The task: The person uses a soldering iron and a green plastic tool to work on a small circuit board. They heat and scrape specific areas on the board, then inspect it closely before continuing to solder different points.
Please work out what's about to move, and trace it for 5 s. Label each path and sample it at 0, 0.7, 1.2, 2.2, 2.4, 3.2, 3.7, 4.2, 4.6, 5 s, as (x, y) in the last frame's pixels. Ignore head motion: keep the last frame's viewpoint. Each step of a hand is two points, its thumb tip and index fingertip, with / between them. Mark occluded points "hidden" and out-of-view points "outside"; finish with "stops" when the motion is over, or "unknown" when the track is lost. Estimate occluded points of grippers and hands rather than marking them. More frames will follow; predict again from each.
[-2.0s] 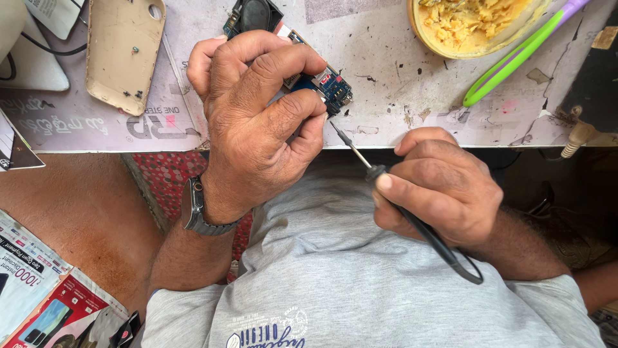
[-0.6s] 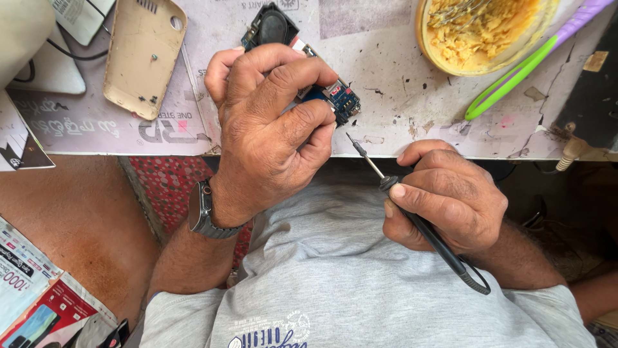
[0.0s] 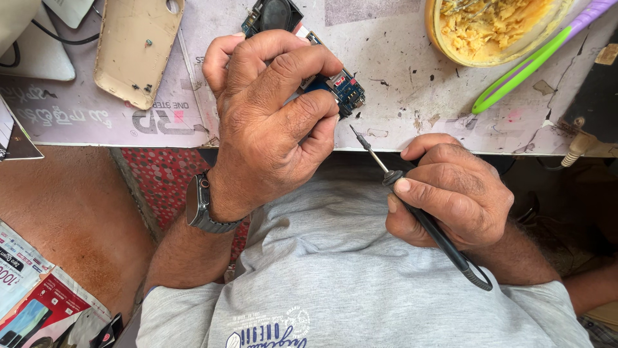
blue phone circuit board: (305, 56) (306, 45) (307, 45) (316, 46) (317, 47) (322, 52) (319, 52) (311, 52) (303, 59) (298, 62)
black soldering iron: (411, 199) (401, 184) (401, 183) (409, 183) (410, 184) (419, 191) (421, 192) (415, 191) (412, 184) (393, 140)
left hand: (329, 112)/(332, 106) (332, 104)/(333, 94) (332, 103)/(333, 95) (341, 102)/(342, 95) (340, 104)/(344, 97) (345, 109)/(347, 100) (345, 106)/(347, 99) (331, 107)/(339, 100) (318, 112)/(325, 106) (312, 119)/(322, 107)
right hand: (378, 194)/(400, 181) (368, 192)/(386, 169) (366, 190)/(384, 169) (373, 190)/(393, 167) (375, 189)/(393, 168) (387, 188)/(407, 176) (385, 193)/(407, 175) (383, 190)/(407, 171) (381, 190)/(408, 169) (344, 155)/(373, 135)

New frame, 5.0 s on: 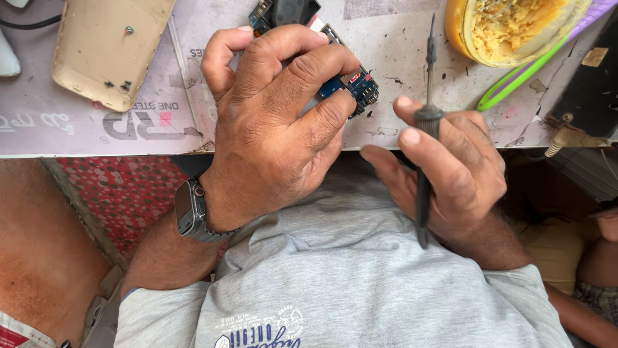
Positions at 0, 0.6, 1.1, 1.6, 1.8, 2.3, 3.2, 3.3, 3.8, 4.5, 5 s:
blue phone circuit board: (319, 53) (332, 52) (342, 47) (345, 68) (356, 81) (331, 110) (347, 117) (346, 112) (382, 121) (362, 120) (353, 116)
black soldering iron: (427, 140) (451, 137) (474, 132) (429, 130) (452, 144) (477, 229) outside outside outside hidden hidden
left hand: (332, 118)/(346, 105) (340, 120)/(360, 108) (349, 116)/(369, 104) (324, 153)/(302, 112) (337, 190)/(325, 114) (355, 137)/(356, 117) (360, 147)/(365, 93) (361, 142)/(364, 84) (387, 165)/(395, 93) (378, 153)/(376, 96) (361, 144)/(357, 101)
right hand: (362, 156)/(413, 137) (377, 143)/(433, 134) (383, 143)/(452, 126) (356, 116)/(408, 101) (369, 128)/(428, 115) (361, 199)/(453, 186) outside outside outside (407, 208)/(507, 172) (375, 169)/(429, 131)

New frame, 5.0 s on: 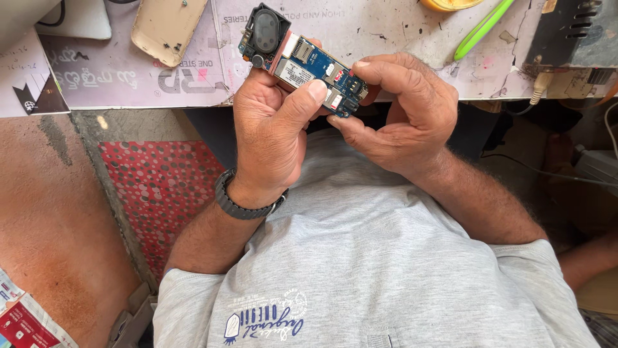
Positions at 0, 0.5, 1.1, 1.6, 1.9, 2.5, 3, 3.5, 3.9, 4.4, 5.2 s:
blue phone circuit board: (303, 64) (314, 66) (316, 71) (323, 74) (327, 73) (324, 75) (340, 45) (333, 41) (329, 42) (321, 31) (285, 21)
left hand: (313, 89)/(310, 58) (315, 114)/(307, 113) (334, 115)/(348, 100) (341, 113)/(342, 102) (346, 112)/(344, 101) (339, 114)/(342, 101) (328, 109)/(320, 58) (336, 80)/(335, 41) (335, 88)/(337, 64) (330, 82)/(330, 55) (302, 70)/(298, 48)
right hand: (329, 114)/(359, 67) (342, 111)/(368, 63) (341, 122)/(362, 73) (349, 124)/(363, 75) (355, 117)/(369, 66) (353, 108)/(364, 64) (365, 97)/(386, 49) (357, 105)/(379, 62) (353, 105)/(373, 64) (355, 115)/(397, 54) (410, 104)/(437, 80)

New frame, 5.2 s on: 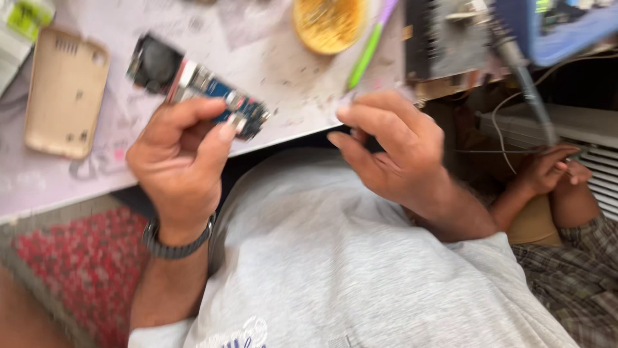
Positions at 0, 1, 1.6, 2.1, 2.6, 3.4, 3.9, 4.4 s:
blue phone circuit board: (198, 87) (185, 93) (187, 96) (200, 88) (213, 91) (197, 91) stops
left hand: (227, 125)/(217, 108) (215, 125)/(199, 110) (216, 128)/(201, 115) (228, 125)/(213, 104) (242, 121)/(230, 101) (231, 122)/(214, 107) (233, 125)/(214, 109) (231, 126)/(210, 106)
right hand: (329, 132)/(344, 111) (539, 42)/(553, 23) (563, 51)/(576, 34) unknown

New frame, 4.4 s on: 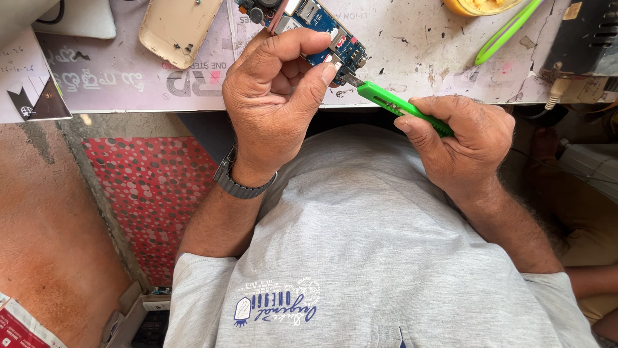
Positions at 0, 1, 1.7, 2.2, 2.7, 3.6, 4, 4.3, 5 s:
blue phone circuit board: (309, 23) (300, 29) (298, 29) (297, 28) (297, 28) (293, 26) (294, 26) (296, 25) (277, 28)
green plastic utility knife: (402, 106) (397, 116) (395, 114) (399, 120) (395, 116) (395, 111) (390, 113) (398, 113) (373, 45)
left hand: (330, 69)/(319, 40) (324, 68)/(312, 47) (322, 69)/(311, 48) (320, 68)/(308, 47) (320, 71)/(308, 51) (317, 67)/(305, 46) (319, 66)/(307, 46) (318, 66)/(309, 43) (298, 69)/(289, 48)
right hand: (397, 122)/(414, 108) (394, 129)/(414, 116) (389, 129)/(412, 115) (395, 131)/(418, 117) (392, 130)/(413, 117) (391, 122)/(410, 111) (388, 125)/(409, 113) (393, 122)/(415, 112) (387, 64)/(394, 44)

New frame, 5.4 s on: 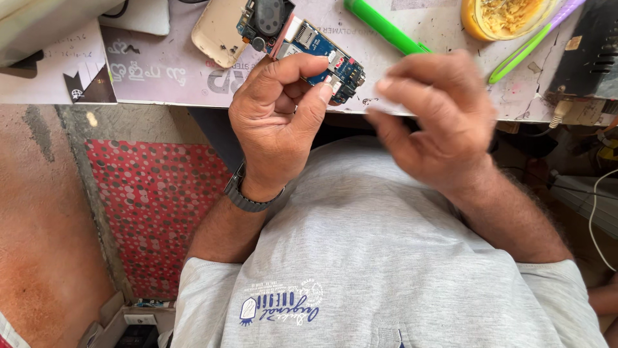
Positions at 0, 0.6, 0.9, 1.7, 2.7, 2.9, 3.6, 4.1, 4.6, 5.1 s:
blue phone circuit board: (304, 48) (324, 65) (324, 63) (330, 61) (323, 63) (323, 62) (327, 58) (296, 41) (348, 56) (379, 61)
left hand: (324, 88)/(317, 68) (341, 103)/(332, 83) (341, 102)/(334, 80) (344, 100)/(340, 79) (348, 104)/(342, 83) (347, 103)/(341, 82) (339, 95)/(343, 79) (312, 84)/(305, 60) (351, 105)/(356, 79) (378, 132)/(372, 76)
right hand: (365, 102)/(379, 74) (344, 134)/(367, 84) (352, 129)/(371, 83) (358, 129)/(374, 86) (358, 130)/(373, 86) (356, 128)/(372, 86) (358, 128)/(374, 86) (369, 138)/(393, 114) (385, 143)/(444, 74) (424, 90)/(436, 64)

